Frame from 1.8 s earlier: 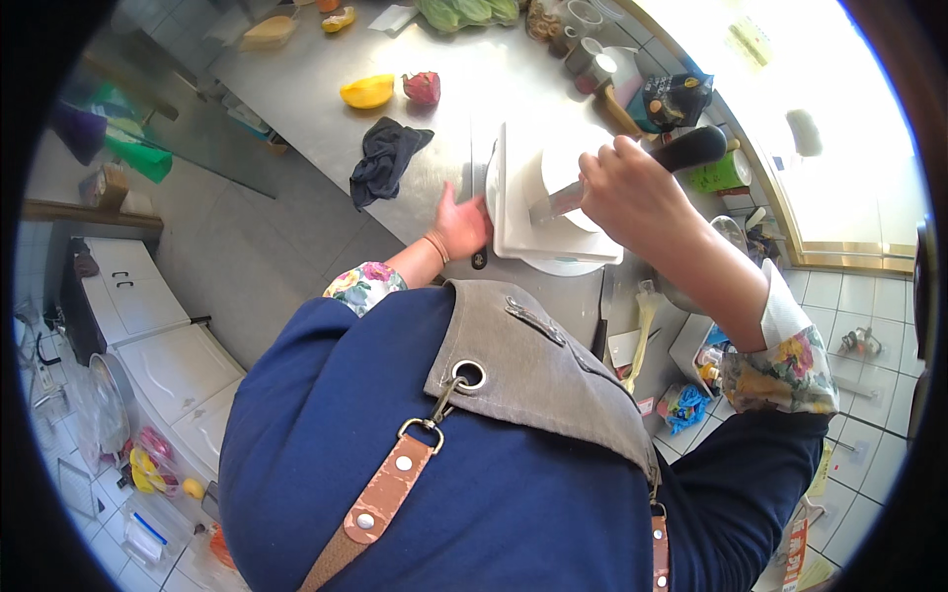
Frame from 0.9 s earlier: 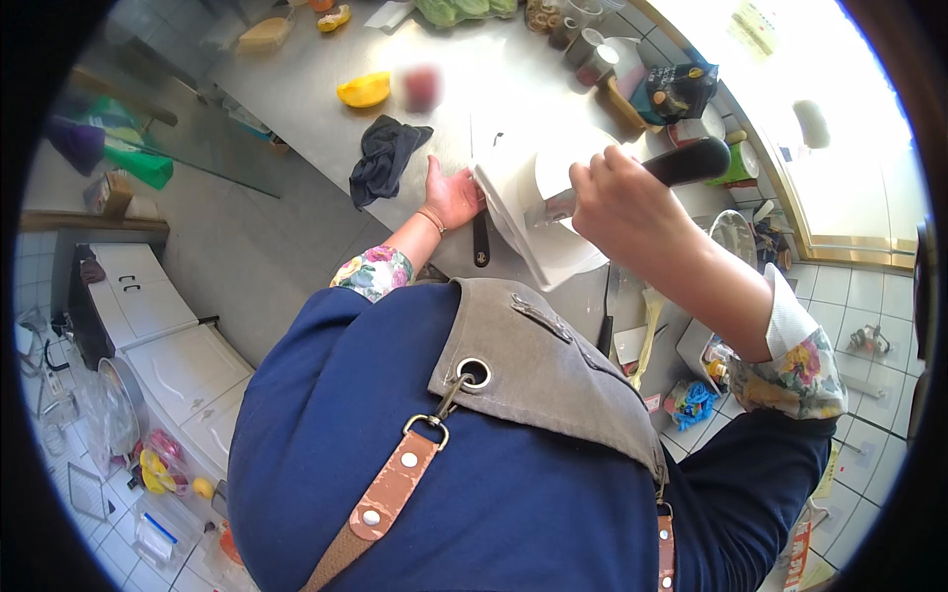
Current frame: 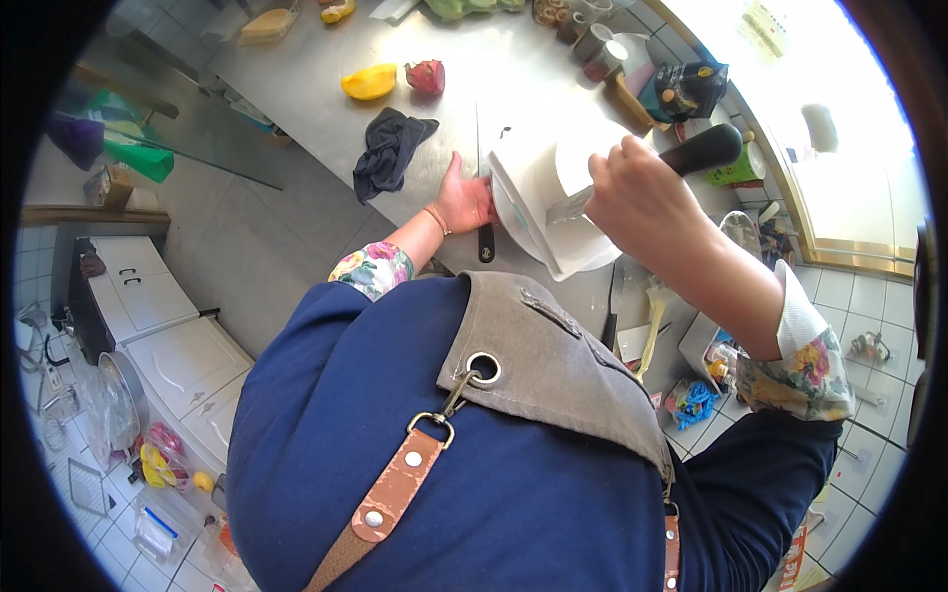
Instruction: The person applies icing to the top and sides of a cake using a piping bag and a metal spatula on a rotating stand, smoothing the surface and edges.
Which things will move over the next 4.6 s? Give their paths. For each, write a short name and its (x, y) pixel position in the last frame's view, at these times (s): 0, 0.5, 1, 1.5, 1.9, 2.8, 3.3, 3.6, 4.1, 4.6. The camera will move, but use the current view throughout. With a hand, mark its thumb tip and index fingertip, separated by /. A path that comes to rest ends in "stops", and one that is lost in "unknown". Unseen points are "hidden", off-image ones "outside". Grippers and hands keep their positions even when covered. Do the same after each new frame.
long metal icing spatula with black handle: (637, 178) (727, 325) (714, 325) (713, 271) (674, 311) (682, 355) (635, 389) (662, 328) (697, 255) (645, 220)
round cake turntable: (527, 225) (544, 228) (548, 218) (549, 208) (547, 208) (549, 208) (550, 217) stops
left hand: (454, 150)/(516, 173) (452, 166)/(508, 186) (460, 176)/(513, 202) (464, 179)/(513, 205) (465, 178)/(512, 208) (465, 186)/(511, 208) (464, 182)/(509, 205) (459, 172)/(509, 195) (465, 191)/(511, 213) (496, 213)/(501, 210)
right hand: (626, 200)/(635, 204) (729, 337)/(733, 315) (687, 351)/(709, 336) (686, 290)/(707, 283) (640, 336)/(666, 327) (670, 372)/(668, 365) (617, 407)/(616, 400) (638, 365)/(652, 355) (681, 302)/(698, 289) (648, 253)/(655, 249)

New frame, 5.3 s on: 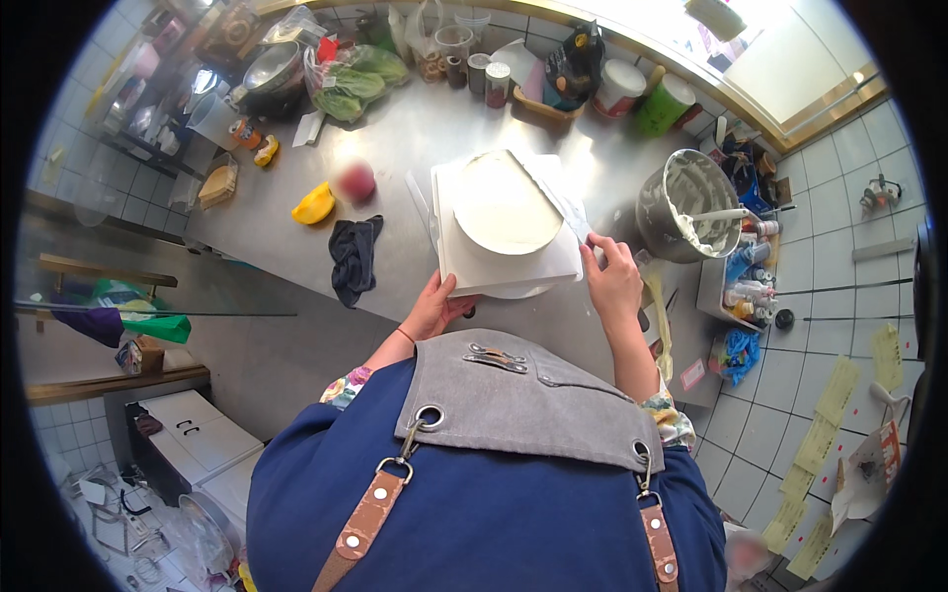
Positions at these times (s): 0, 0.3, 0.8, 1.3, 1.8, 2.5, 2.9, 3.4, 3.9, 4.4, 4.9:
long metal icing spatula with black handle: (575, 222) (557, 231) (573, 254) (677, 221) (623, 324) (587, 201) (583, 203) (558, 218) (604, 252) (676, 212) (616, 319)
left hand: (453, 274)/(461, 267) (453, 274)/(459, 264) (450, 275)/(457, 266) (448, 274)/(453, 262) (442, 270)/(452, 261) (457, 276)/(467, 278) (443, 269)/(455, 268) (441, 265)/(453, 266) (438, 267)/(451, 268) (437, 264)/(448, 264) (432, 243)/(446, 247)
right hand: (585, 249)/(593, 241) (574, 262)/(582, 254) (599, 302)/(596, 288) (657, 254)/(675, 236) (609, 384)/(626, 356) (599, 233)/(602, 217) (595, 233)/(599, 218) (578, 258)/(580, 239) (610, 299)/(614, 274) (653, 248)/(678, 227) (580, 382)/(606, 357)

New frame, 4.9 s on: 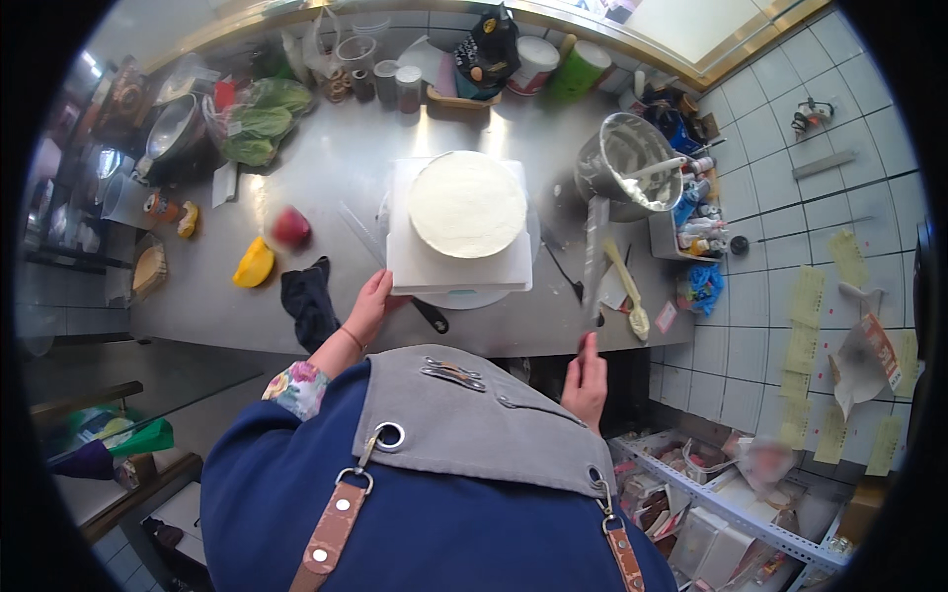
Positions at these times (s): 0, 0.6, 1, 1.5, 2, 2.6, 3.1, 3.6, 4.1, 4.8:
long metal icing spatula with black handle: (591, 296) (548, 217) (534, 208) (480, 287) (628, 169) (616, 257) (533, 207) (522, 220) (502, 278) (619, 249)
left hand: (387, 270)/(400, 269) (404, 289)/(419, 290) (395, 282)/(412, 284) (396, 282)/(413, 282) (405, 284)/(413, 284) (380, 245)/(388, 244) (401, 288)/(412, 287) (400, 285)/(408, 282) (398, 286)/(406, 282) (386, 285)/(394, 282)
right hand: (574, 363)/(593, 334) (562, 250)/(568, 230) (553, 250)/(557, 231) (526, 319)/(518, 299) (609, 210)/(630, 184) (597, 310)/(614, 284) (552, 252)/(555, 232) (546, 262)/(546, 242) (556, 327)/(548, 304) (598, 303)/(618, 275)

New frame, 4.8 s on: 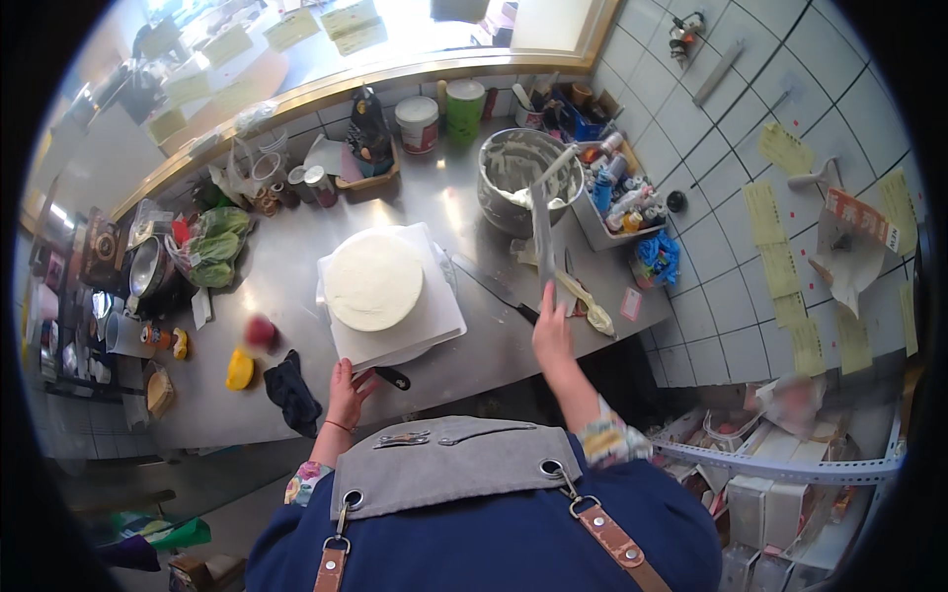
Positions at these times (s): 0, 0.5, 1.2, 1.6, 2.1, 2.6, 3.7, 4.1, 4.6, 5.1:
long metal icing spatula with black handle: (545, 259) (604, 246) (514, 207) (543, 244) (565, 245) (557, 366) (555, 335) (536, 313) (548, 295) (658, 349)
dark cloth: (292, 394) (292, 394) (292, 394) (292, 394) (292, 394) (292, 394) (343, 432) (419, 392) (465, 312) (615, 363)
left hand: (345, 359)/(355, 355) (334, 347)/(344, 343) (349, 356)/(361, 352) (349, 357)/(361, 354) (335, 346)/(347, 343) (326, 357)/(340, 355) (324, 424)/(348, 411) (422, 400)/(416, 393) (478, 322)/(455, 315) (599, 351)/(614, 350)
right hand: (544, 317)/(553, 283) (607, 285)/(609, 271) (520, 233)/(522, 216) (550, 302)/(555, 267) (572, 269)/(561, 275) (576, 392)/(567, 401) (559, 356)/(570, 357) (554, 331)/(560, 329) (570, 311)/(575, 308) (644, 374)/(649, 371)

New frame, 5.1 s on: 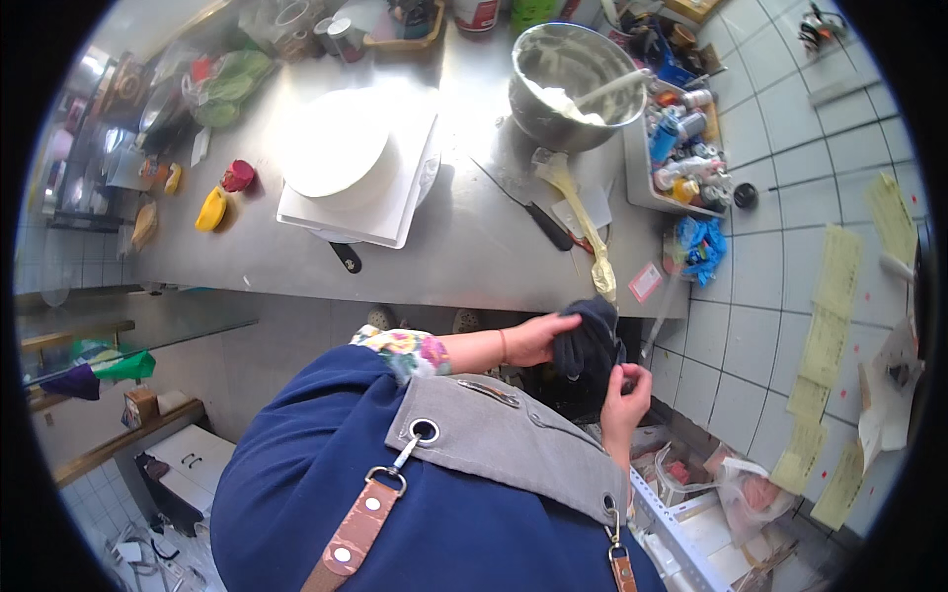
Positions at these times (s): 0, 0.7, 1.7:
long metal icing spatula with black handle: (646, 348) (482, 249) (565, 324)
dark cloth: (587, 340) (499, 272) (483, 236)
left hand: (578, 316)/(596, 322) (504, 277)/(508, 269) (494, 253)/(496, 230)
right hand: (617, 369)/(625, 368) (508, 305)/(513, 297) (569, 366)/(578, 356)

